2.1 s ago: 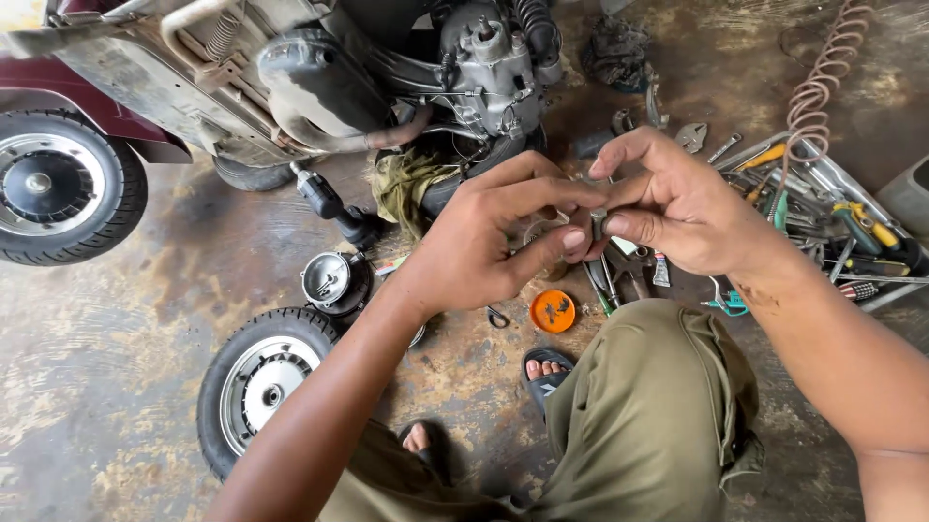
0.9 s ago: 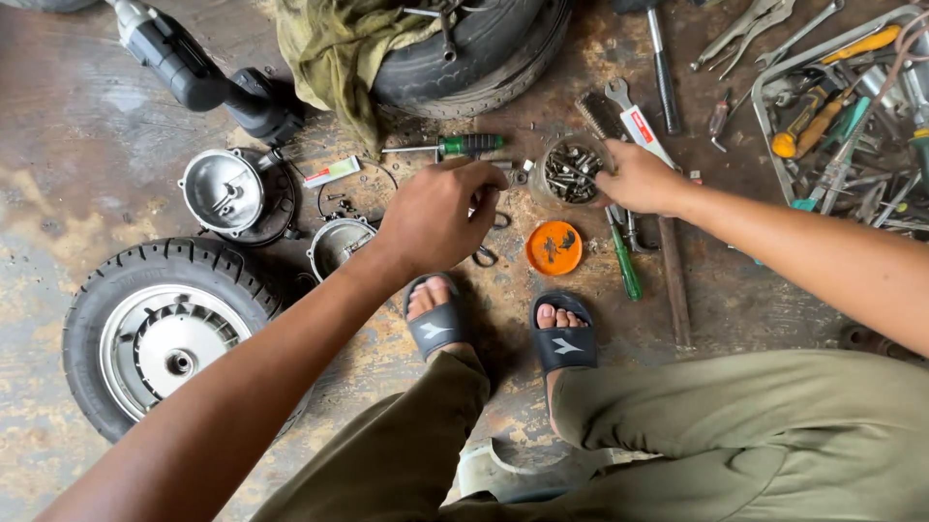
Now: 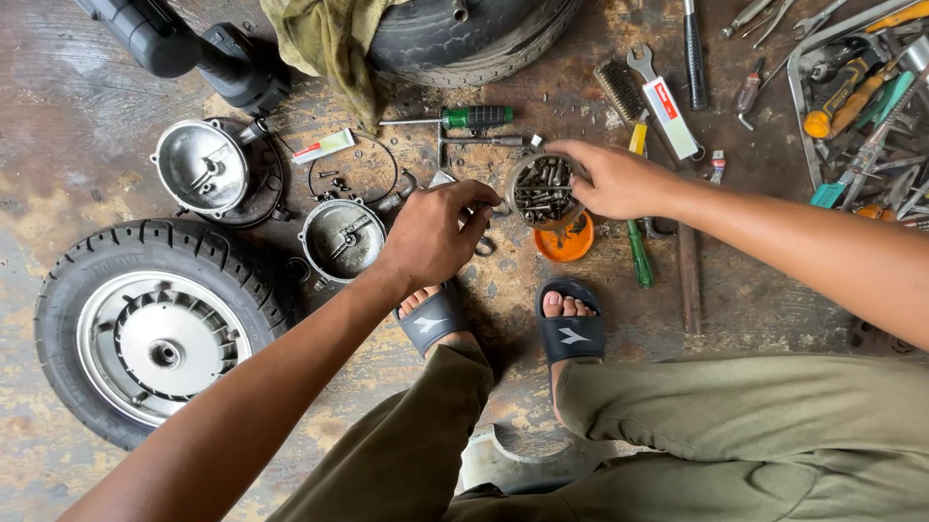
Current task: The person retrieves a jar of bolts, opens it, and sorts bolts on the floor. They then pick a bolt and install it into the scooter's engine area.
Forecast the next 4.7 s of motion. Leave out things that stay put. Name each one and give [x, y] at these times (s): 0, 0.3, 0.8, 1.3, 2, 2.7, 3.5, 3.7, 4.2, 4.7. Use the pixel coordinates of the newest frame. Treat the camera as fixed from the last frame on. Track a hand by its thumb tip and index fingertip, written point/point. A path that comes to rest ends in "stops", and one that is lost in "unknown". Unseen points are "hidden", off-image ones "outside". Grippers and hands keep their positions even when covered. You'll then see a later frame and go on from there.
left hand: [485, 217]/[494, 204] [491, 220]/[499, 207] [496, 225]/[502, 215] [499, 223]/[504, 212] [500, 228]/[502, 218] [500, 228]/[503, 216] [499, 233]/[504, 222] stops
right hand: [584, 181]/[556, 147] [561, 192]/[548, 171] [571, 206]/[557, 183] [561, 213]/[556, 186] [582, 192]/[575, 179] [563, 190]/[560, 183] [581, 208]/[564, 166] [580, 219]/[566, 157] [586, 223]/[576, 190] [589, 220]/[553, 169]

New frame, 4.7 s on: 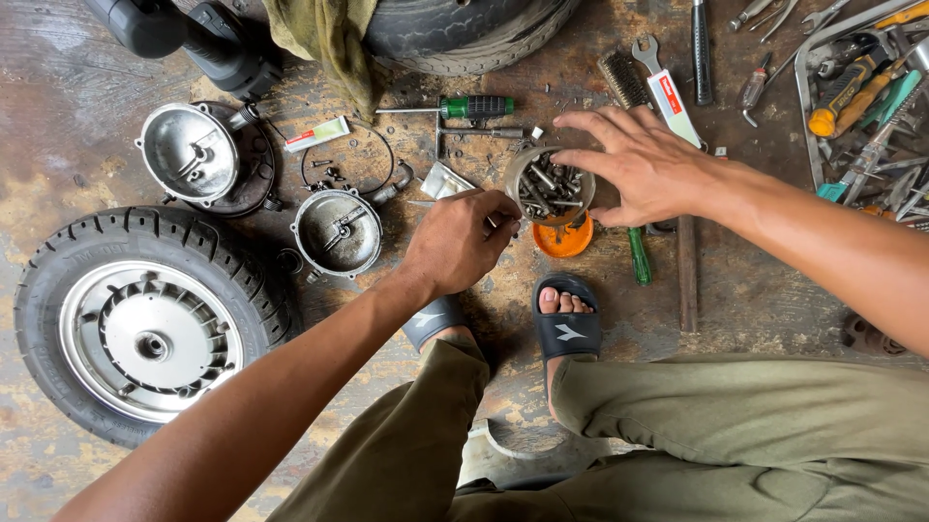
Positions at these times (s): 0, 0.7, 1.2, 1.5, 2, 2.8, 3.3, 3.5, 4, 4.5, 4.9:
pile of steel bolts: [550, 187] [546, 189] [548, 193] [547, 191] [548, 193] [549, 192] [550, 193] [549, 194] [542, 206] [548, 201] [552, 196]
left hand: [510, 227]/[515, 215] [513, 225]/[516, 214] [514, 227]/[517, 216] [515, 227]/[518, 215] [518, 231]/[521, 218] [513, 236]/[517, 223] [514, 238]/[517, 227] [513, 236]/[516, 225] [512, 236]/[515, 226] [511, 240]/[514, 229] [469, 190]/[474, 182]
right hand: [599, 213]/[563, 159] [565, 207]/[547, 168] [560, 174]/[553, 163] [564, 169]/[568, 166] [564, 172]/[564, 166] [586, 198]/[577, 180] [580, 193]/[569, 190] [570, 194]/[557, 184] [547, 196]/[538, 186] [544, 175]/[548, 170] [578, 209]/[545, 150]

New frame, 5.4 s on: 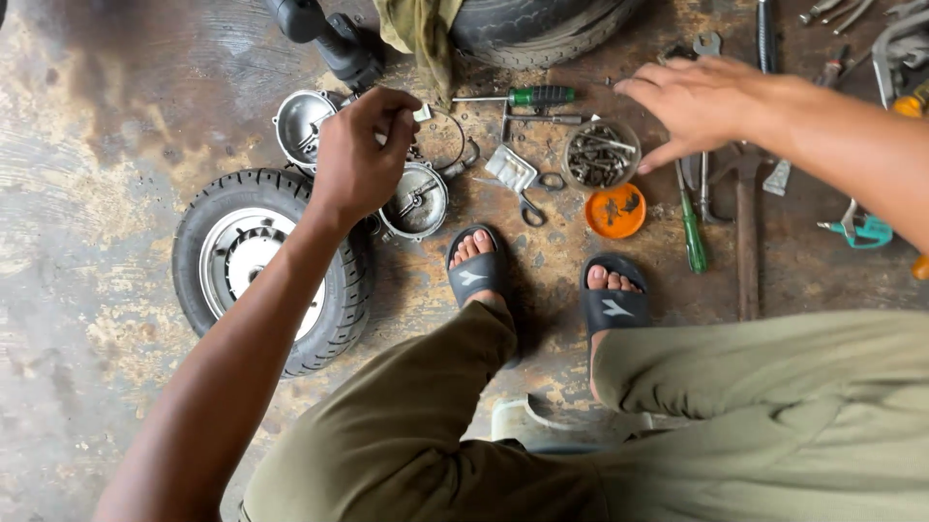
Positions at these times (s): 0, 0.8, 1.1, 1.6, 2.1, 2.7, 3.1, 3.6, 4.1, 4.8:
clear plastic jar: [601, 155] [601, 155] [601, 155] [624, 173] [614, 179] [593, 286] [597, 288] [605, 296] [610, 302] [618, 309]
black-handled scissors: [528, 193] [528, 193] [528, 193] [552, 209] [547, 162] [554, 173] stops
small clear plastic bag of parts: [509, 170] [509, 170] [520, 164] [514, 174] [498, 155] [516, 175] stops
pile of steel bolts: [598, 157] [598, 157] [598, 157] [621, 173] [611, 177] [557, 258] [559, 250] [560, 248] [558, 251] [563, 269]
left hand: [404, 119]/[414, 108] [529, 231]/[515, 207] [535, 244]/[550, 167] [549, 201]/[541, 196] [537, 172]/[530, 169] [535, 241]/[535, 238] [532, 249]/[532, 232] [557, 257]/[532, 230] [534, 247]/[512, 232] [519, 274]/[512, 251]
right hand: [646, 176]/[625, 80] [604, 183]/[592, 100] [601, 205]/[648, 113] [586, 200]/[652, 148] [605, 214]/[636, 148] [566, 298]/[577, 260] [574, 295]/[595, 260] [578, 301]/[602, 265] [579, 311]/[606, 270] [549, 259]/[553, 227]

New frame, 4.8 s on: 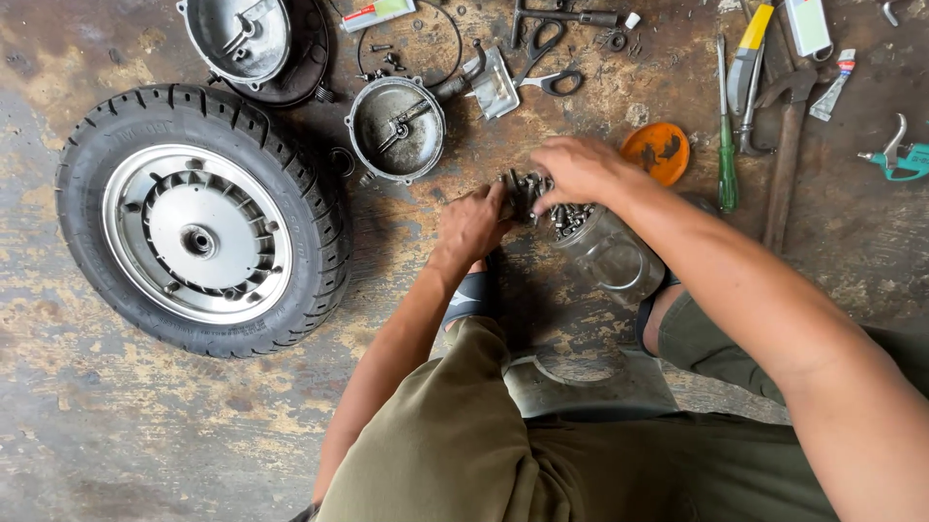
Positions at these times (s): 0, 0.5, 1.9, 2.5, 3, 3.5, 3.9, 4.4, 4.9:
clear plastic jar: [610, 254] [610, 254] [610, 254] [615, 267] [612, 268] [621, 277] [638, 292] stops
short hex bolt: hidden hidden hidden hidden hidden hidden [608, 200] [609, 193] [596, 261]
small steel bolt: hidden hidden hidden hidden hidden hidden [500, 230] [532, 232] [576, 262]
left hand: [506, 225]/[498, 199] [499, 197]/[494, 189] [531, 221]/[531, 208] [512, 258]/[506, 244] [539, 239]/[550, 220] [519, 237]/[519, 211] [493, 232]/[496, 214] [529, 243]/[528, 224] [565, 262]/[566, 240]
right hand: [541, 208]/[545, 170] [572, 256]/[565, 196] [709, 231]/[713, 195] [587, 309]/[617, 217] [605, 304]/[608, 222] [611, 303]/[607, 223] [613, 205]/[604, 193] [621, 208]/[625, 197] [612, 263]/[608, 243]

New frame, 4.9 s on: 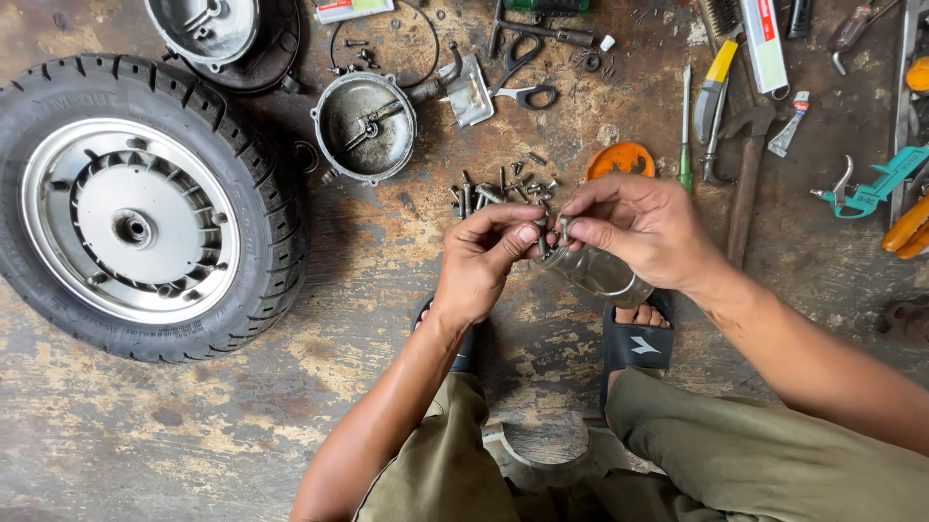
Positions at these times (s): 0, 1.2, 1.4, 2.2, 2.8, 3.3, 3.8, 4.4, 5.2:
clear plastic jar: [602, 267] [602, 267] [602, 267] [602, 267] [602, 267] [602, 267] [602, 267] [602, 267] [583, 261]
short hex bolt: [563, 228] [581, 247] [587, 252] [583, 259] [553, 249] [602, 182] [595, 176] [557, 246] hidden
small steel bolt: [543, 229] [566, 248] [569, 257] [568, 262] [531, 235] hidden hidden hidden hidden
left hand: [531, 229]/[534, 206] [563, 259]/[561, 239] [569, 270]/[564, 242] [567, 272]/[559, 240] [525, 239]/[532, 228] [466, 217]/[461, 211] [452, 213]/[447, 209] [550, 258]/[553, 242] [513, 275]/[532, 255]
right hand: [580, 231]/[576, 209] [596, 258]/[587, 232] [593, 266]/[593, 239] [589, 263]/[610, 252] [565, 267]/[559, 257] [609, 184]/[618, 170] [596, 183]/[605, 171] [570, 247]/[567, 243] [580, 299]/[585, 210]

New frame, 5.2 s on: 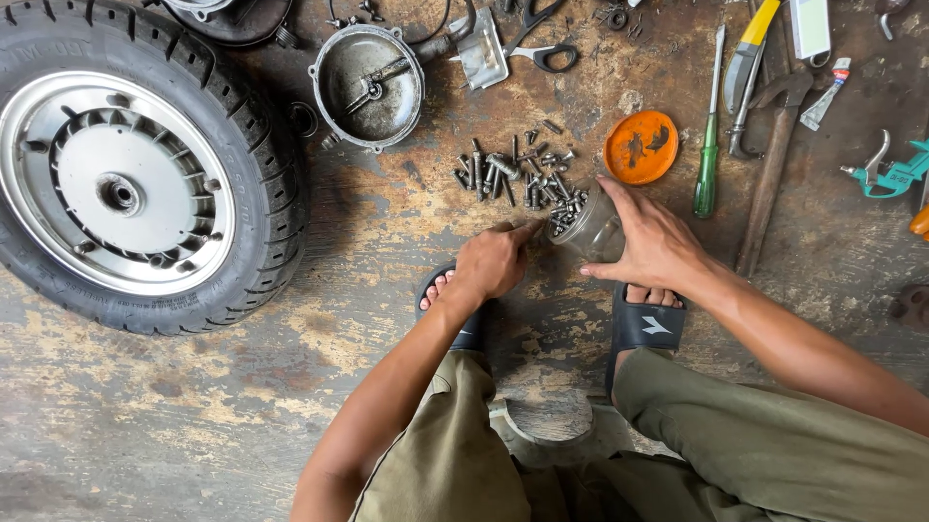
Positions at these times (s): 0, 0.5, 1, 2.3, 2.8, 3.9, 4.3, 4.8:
clear plastic jar: [598, 229] [601, 227] [601, 224] [614, 223] stops
left hand: [521, 242]/[542, 222] [534, 251]/[542, 221] [528, 253]/[531, 225] [501, 231]/[520, 183] [525, 274]/[559, 246] [501, 242]/[512, 215] [512, 261]/[530, 226] [522, 258]/[535, 216]
right hand: [591, 270]/[602, 175] [595, 265]/[604, 173] [604, 265]/[605, 179] [615, 268]/[611, 178] [612, 266]/[612, 177] [613, 268]/[611, 178] [609, 268]/[610, 178] [605, 264]/[609, 178]

